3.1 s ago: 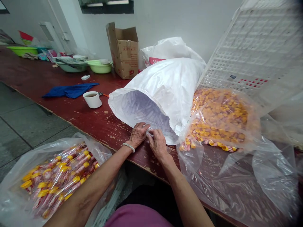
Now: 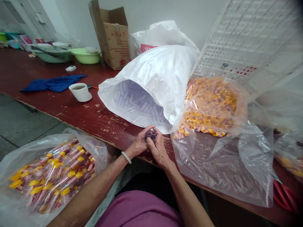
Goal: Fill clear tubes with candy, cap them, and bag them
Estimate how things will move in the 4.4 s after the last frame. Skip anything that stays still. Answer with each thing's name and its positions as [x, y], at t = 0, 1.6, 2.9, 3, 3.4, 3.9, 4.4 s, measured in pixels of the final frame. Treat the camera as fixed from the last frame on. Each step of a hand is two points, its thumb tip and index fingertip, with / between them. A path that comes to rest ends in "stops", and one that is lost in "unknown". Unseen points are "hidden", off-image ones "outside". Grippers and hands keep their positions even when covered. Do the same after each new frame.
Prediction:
bunch of clear tubes: [151, 135] [161, 145] [168, 153] [170, 153] [174, 157] [171, 155] [167, 150]
left hand: [156, 142]/[156, 127] [169, 153]/[169, 140] [172, 164]/[174, 153] [172, 164]/[175, 154] [175, 167]/[181, 156] [174, 167]/[178, 157] [168, 161]/[171, 150]
right hand: [148, 138]/[153, 129] [209, 135]/[210, 132] [201, 149]/[201, 149] [200, 150]/[201, 149] [195, 166]/[190, 155] [188, 168]/[179, 156] [213, 147]/[211, 140]

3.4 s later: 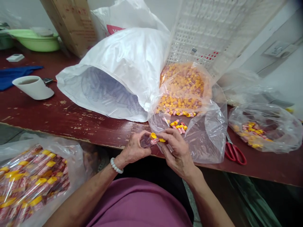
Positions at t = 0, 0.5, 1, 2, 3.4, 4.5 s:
bunch of clear tubes: [148, 141] [145, 140] [143, 136] [148, 141] [146, 141] [146, 148]
left hand: [150, 148]/[154, 139] [149, 149]/[152, 140] [144, 145]/[146, 135] [146, 150]/[151, 142] [151, 151]/[150, 144] [144, 161]/[148, 152]
right hand: [162, 143]/[157, 134] [160, 147]/[150, 138] [185, 127]/[184, 120] [164, 135]/[158, 128] [154, 138]/[152, 136] [147, 123]/[147, 115]

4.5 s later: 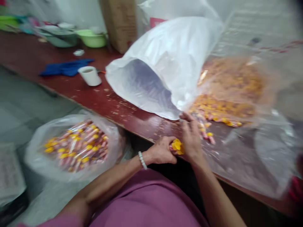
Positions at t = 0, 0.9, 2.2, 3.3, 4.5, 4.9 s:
bunch of clear tubes: [176, 147] [85, 135] hidden hidden hidden hidden
bunch of clear tubes: hidden hidden hidden [158, 121] [175, 141] [178, 143]
left hand: [173, 159]/[179, 151] [93, 130]/[90, 124] [146, 99]/[146, 96] [164, 124]/[162, 117] [188, 150]/[185, 145] [189, 151]/[186, 148]
right hand: [184, 122]/[183, 113] [192, 128]/[192, 124] [161, 110]/[159, 108] [164, 128]/[161, 120] [191, 144]/[191, 138] [174, 153]/[185, 144]

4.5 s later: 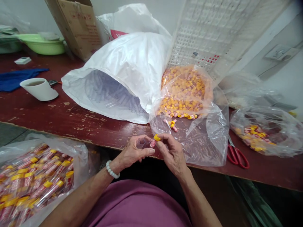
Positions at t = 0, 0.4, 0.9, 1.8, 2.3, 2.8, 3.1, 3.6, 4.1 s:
bunch of clear tubes: [144, 144] [147, 146] [148, 146] [152, 144] [153, 145] [143, 139] [147, 140] [150, 144] [147, 146]
left hand: [155, 150]/[154, 147] [157, 150]/[155, 149] [157, 149]/[156, 148] [160, 149]/[157, 145] [162, 153]/[159, 148] [152, 142]/[147, 141] [155, 146]/[151, 143] [156, 147]/[153, 147] [154, 153]/[154, 150]
right hand: [157, 144]/[157, 139] [145, 157]/[154, 145] [144, 158]/[154, 134] [169, 130]/[170, 123] [147, 160]/[154, 139] [167, 125]/[168, 117] [175, 120]/[173, 119] [156, 143]/[155, 142] [145, 159]/[146, 139]

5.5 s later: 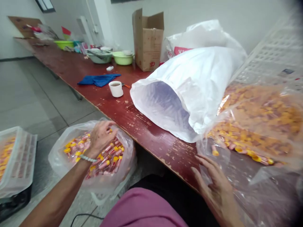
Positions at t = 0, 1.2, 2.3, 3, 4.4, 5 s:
bunch of clear tubes: hidden [174, 154] hidden hidden [192, 156] [190, 155]
yellow cap with pink candy: [215, 151] [215, 151] [215, 151] [217, 153] [203, 163] [198, 157]
left hand: [116, 129]/[115, 126] [173, 160]/[179, 145] [163, 107]/[162, 107] [166, 111]/[162, 111] [204, 172]/[197, 161] [203, 168]/[194, 156]
right hand: [195, 168]/[195, 157] [176, 155]/[172, 149] [241, 168]/[241, 165] [213, 152]/[215, 147] [193, 173]/[197, 161] [214, 142]/[216, 138]

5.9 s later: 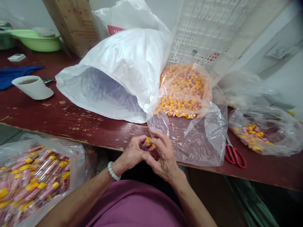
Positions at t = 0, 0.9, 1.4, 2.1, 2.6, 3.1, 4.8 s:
bunch of clear tubes: [148, 144] [141, 138] [142, 140] [147, 145] [146, 153] [134, 149] hidden
yellow cap with pink candy: [153, 146] [145, 138] [147, 140] hidden hidden hidden hidden
left hand: [156, 154]/[151, 149] [148, 146]/[143, 140] [151, 148]/[145, 143] [156, 155]/[155, 148] [151, 160]/[152, 158] [143, 162]/[143, 157] [106, 91]/[90, 80]
right hand: [143, 156]/[146, 144] [181, 117]/[180, 115] [182, 125]/[182, 123] [145, 143]/[147, 136] [144, 124]/[144, 116] [125, 170]/[128, 144] unknown

